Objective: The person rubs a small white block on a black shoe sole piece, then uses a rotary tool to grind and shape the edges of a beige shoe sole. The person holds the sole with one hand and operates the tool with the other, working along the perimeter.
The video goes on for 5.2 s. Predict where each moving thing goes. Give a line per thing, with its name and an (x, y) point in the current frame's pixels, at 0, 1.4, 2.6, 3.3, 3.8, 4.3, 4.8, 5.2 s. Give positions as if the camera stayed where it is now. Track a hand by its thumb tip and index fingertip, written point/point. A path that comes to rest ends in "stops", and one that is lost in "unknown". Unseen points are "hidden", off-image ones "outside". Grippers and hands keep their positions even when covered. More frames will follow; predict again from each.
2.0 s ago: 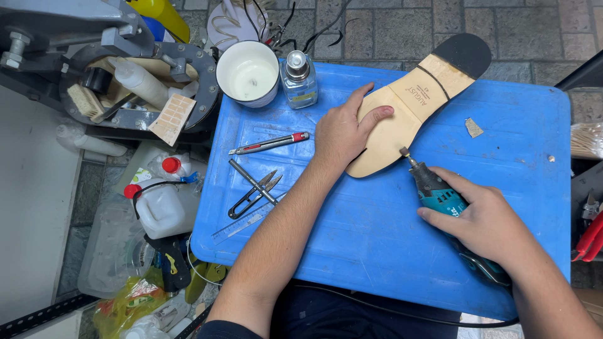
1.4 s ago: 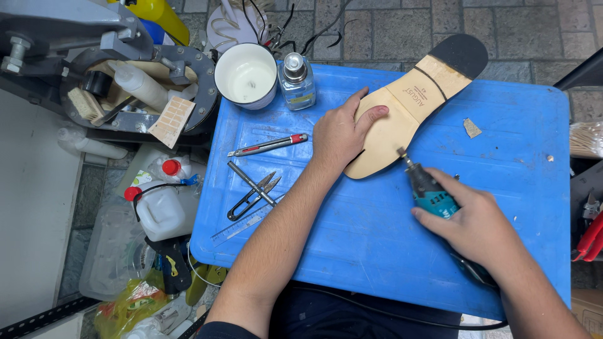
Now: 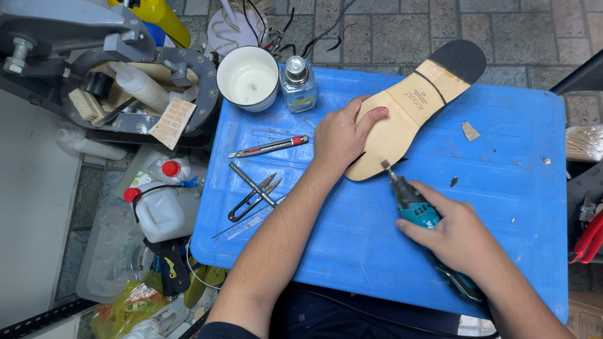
shoe with beige sole and black heel: (408, 109) (410, 107) (418, 100) stops
teal and black rotary tool: (423, 221) (436, 217) (455, 214) (447, 214) (434, 224) (442, 218) (431, 223) (433, 223)
left hand: (387, 110)/(371, 100) (388, 108)/(369, 91) (372, 102)/(397, 102) (355, 101)/(398, 104) (348, 105)/(397, 102) (345, 106)/(396, 103) (348, 106)/(399, 103) (350, 107)/(399, 102)
right hand: (398, 221)/(411, 182) (413, 224)/(424, 181) (427, 216)/(444, 173) (417, 215)/(434, 175) (410, 226)/(424, 187) (412, 218)/(430, 180) (407, 224)/(421, 184) (407, 226)/(421, 187)

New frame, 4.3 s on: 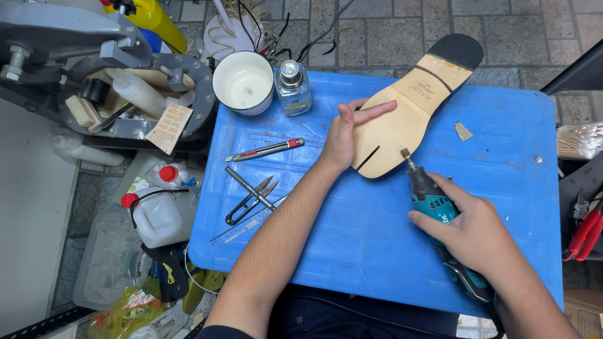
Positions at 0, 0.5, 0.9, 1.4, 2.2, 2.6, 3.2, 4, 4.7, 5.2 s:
shoe with beige sole and black heel: (411, 105) (414, 105) (413, 104) (415, 105) (417, 101) (417, 99) stops
teal and black rotary tool: (438, 217) (427, 222) (429, 222) (430, 223) (419, 229) (423, 228) (421, 229) (428, 225) (427, 225) (415, 233)
left hand: (340, 109)/(391, 105) (343, 109)/(393, 105) (345, 110)/(393, 104) (346, 109)/(394, 103) (349, 105)/(393, 98) (352, 103)/(394, 97) (353, 103)/(395, 97) (345, 98)/(393, 94) (348, 102)/(394, 95) (350, 103)/(396, 94)
right hand: (408, 218)/(426, 180) (404, 223)/(417, 184) (404, 225)/(416, 187) (405, 227)/(416, 189) (399, 230)/(410, 190) (401, 229)/(412, 191) (402, 229)/(413, 190) (400, 227)/(413, 190) (400, 227)/(416, 194) (390, 231)/(403, 193)

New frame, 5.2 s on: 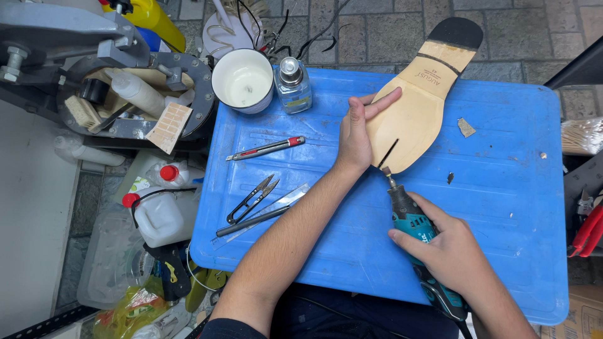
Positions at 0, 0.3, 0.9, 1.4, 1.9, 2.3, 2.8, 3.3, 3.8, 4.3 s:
teal and black rotary tool: (417, 234) (418, 231) (425, 230) (416, 229) (413, 232) (415, 230) (431, 222) (420, 228) (429, 225) (422, 223)
right hand: (393, 232)/(405, 194) (395, 231)/(410, 196) (400, 231)/(415, 194) (389, 229)/(406, 196) (390, 232)/(403, 193) (387, 226)/(402, 187) (403, 222)/(420, 187) (399, 226)/(414, 189) (403, 226)/(418, 187) (396, 224)/(408, 186)

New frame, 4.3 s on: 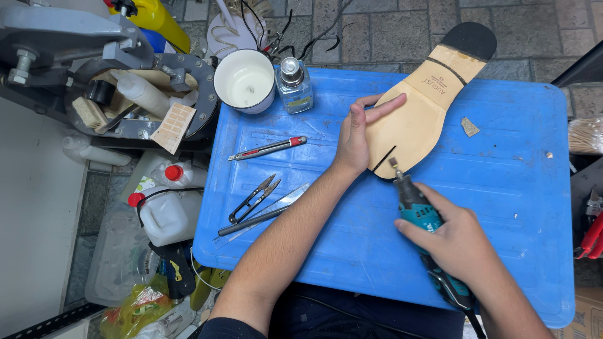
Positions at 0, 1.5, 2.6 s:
teal and black rotary tool: (424, 223) (437, 221) (419, 229)
right hand: (398, 224)/(410, 185) (413, 220)/(429, 183) (395, 225)/(412, 189)

